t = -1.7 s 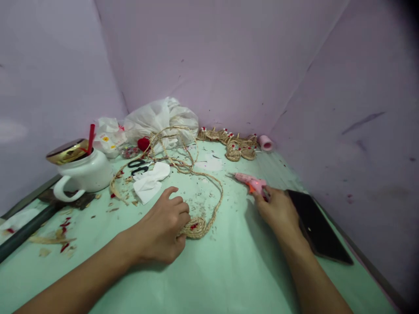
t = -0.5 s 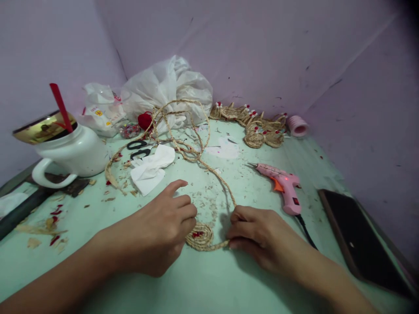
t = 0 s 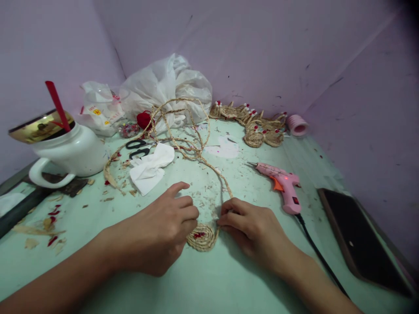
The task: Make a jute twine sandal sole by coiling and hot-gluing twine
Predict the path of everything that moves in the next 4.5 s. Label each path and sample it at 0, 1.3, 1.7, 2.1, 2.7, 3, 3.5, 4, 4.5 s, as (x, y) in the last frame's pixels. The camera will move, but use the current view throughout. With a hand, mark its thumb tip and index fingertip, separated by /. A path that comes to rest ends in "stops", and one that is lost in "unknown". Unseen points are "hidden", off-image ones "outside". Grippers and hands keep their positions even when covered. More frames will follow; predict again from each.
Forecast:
coiled jute sandal sole: (200, 236) (206, 242) (207, 240) (215, 227) (215, 227) (216, 228) (214, 230) (213, 229) (206, 232)
long braided jute twine: (218, 174) (213, 166) (207, 170) stops
left hand: (187, 236)/(187, 241) (190, 241)/(197, 245) (193, 247)/(197, 240) (204, 237)/(208, 229) (202, 239)/(205, 234) (202, 239)/(201, 239) (202, 239)/(203, 233) (205, 239)/(204, 239) (198, 216)/(195, 195)
right hand: (229, 221)/(218, 226) (216, 247)/(207, 239) (204, 261)/(207, 228) (220, 241)/(214, 217) (222, 237)/(213, 218) (222, 237)/(215, 217) (227, 242)/(220, 235) (220, 240)/(210, 237) (220, 244)/(213, 240)

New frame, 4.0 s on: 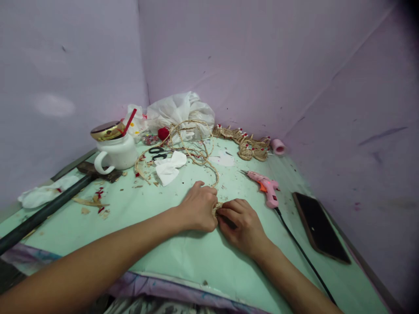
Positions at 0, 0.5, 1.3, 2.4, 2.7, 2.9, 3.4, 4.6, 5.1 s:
coiled jute sandal sole: (217, 209) (212, 208) (227, 211) (234, 211) (248, 194) (225, 191) (219, 189) (224, 183) (223, 185)
left hand: (211, 217)/(210, 216) (210, 190)/(206, 182) (206, 172)/(197, 185) (219, 197)/(211, 201) (218, 190)/(213, 180) (223, 190)/(218, 184) (220, 192)/(211, 195) (224, 198)/(214, 200) (221, 189)/(211, 191)
right hand: (222, 217)/(214, 215) (222, 217)/(217, 213) (250, 192)/(246, 194) (248, 210)/(249, 192) (253, 181)/(254, 167) (234, 175)/(236, 164) (230, 181)/(230, 173) (225, 188)/(225, 177) (224, 189)/(225, 177)

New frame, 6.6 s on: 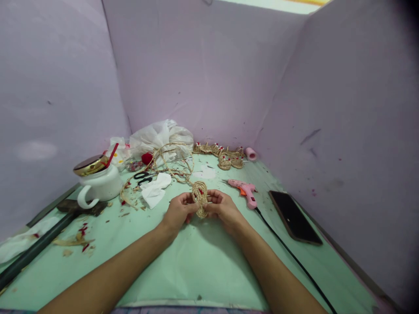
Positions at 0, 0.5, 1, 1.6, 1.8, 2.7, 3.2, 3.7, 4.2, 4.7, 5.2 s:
pink hot glue gun: (245, 188) (245, 188) (245, 188) (245, 188) (245, 188) (245, 188) (245, 189) (242, 187) (245, 182) (245, 204) (236, 216)
coiled jute sandal sole: (200, 199) (202, 201) (214, 188) (191, 195) (201, 207) (204, 208) (203, 210) (202, 209) (200, 207) (197, 203) (198, 203)
left hand: (202, 204)/(199, 200) (200, 211)/(203, 209) (200, 202)/(199, 206) (193, 195)/(188, 204) (202, 205)/(197, 211) (203, 208)/(202, 207) (204, 210)/(202, 210) (202, 210)/(201, 210) (201, 207)/(198, 208) (197, 202)/(196, 205) (196, 202)/(196, 204)
right hand: (202, 208)/(202, 195) (205, 200)/(206, 191) (217, 193)/(222, 193) (214, 191)/(212, 197) (211, 190)/(204, 199) (204, 212)/(204, 210) (248, 189)/(257, 191) (240, 192)/(242, 195) (239, 195)/(234, 193) (246, 218)/(234, 218) (238, 231)/(232, 230)

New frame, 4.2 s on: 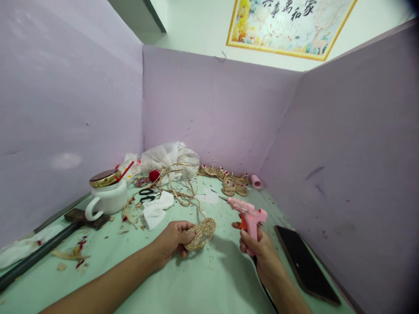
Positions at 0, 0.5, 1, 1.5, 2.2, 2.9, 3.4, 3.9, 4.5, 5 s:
pink hot glue gun: (249, 213) (247, 237) (237, 250) (237, 250) (236, 250) (239, 246) (241, 246) (245, 243) (250, 241) (249, 242)
right hand: (241, 226)/(237, 223) (249, 254)/(236, 252) (239, 269)/(233, 267) (238, 268)/(231, 265) (238, 267)/(232, 269) (240, 264)/(236, 267) (241, 264)/(238, 267) (243, 260)/(241, 263) (248, 257)/(239, 250) (247, 258)/(243, 261)

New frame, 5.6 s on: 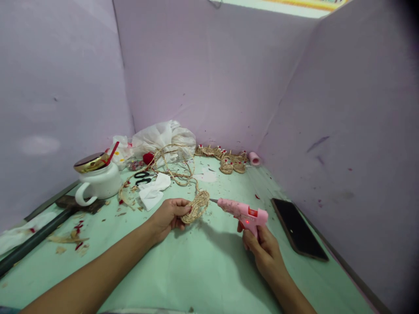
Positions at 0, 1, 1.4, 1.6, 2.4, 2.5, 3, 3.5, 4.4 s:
pink hot glue gun: (247, 214) (250, 210) (246, 186) (242, 191) (246, 192) stops
coiled jute sandal sole: (196, 207) (197, 209) (189, 212) (184, 220) (188, 217) stops
long braided jute twine: (189, 178) (189, 178) (189, 178) (189, 178) (205, 191) (206, 191) (208, 188) (204, 188) (200, 186)
left hand: (196, 208)/(195, 209) (196, 212)/(195, 212) (188, 214)/(187, 214) (183, 221)/(183, 222) (186, 218)/(187, 221) (186, 219)/(186, 224) (178, 233)/(184, 222) stops
right hand: (245, 229)/(241, 232) (247, 224)/(241, 224) (245, 190)/(249, 200) (234, 190)/(235, 196) (220, 215)/(226, 223) (221, 217)/(226, 225) (205, 228)/(205, 234) (203, 230)/(207, 241) (200, 221)/(199, 231)

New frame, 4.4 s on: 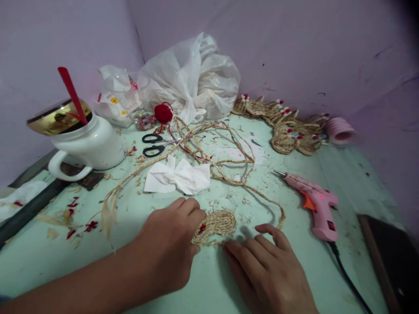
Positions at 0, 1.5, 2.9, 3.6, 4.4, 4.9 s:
coiled jute sandal sole: (213, 226) (214, 225) (223, 224) stops
long braided jute twine: (245, 186) (243, 185) (255, 185) stops
left hand: (193, 246)/(205, 225) (201, 245)/(204, 234) (212, 231)/(213, 231) (210, 231)/(213, 226) stops
right hand: (233, 244)/(228, 250) (219, 235)/(229, 260) (244, 243)/(241, 248) (251, 226)/(243, 227) (246, 214)/(245, 220) (250, 230)/(234, 221)

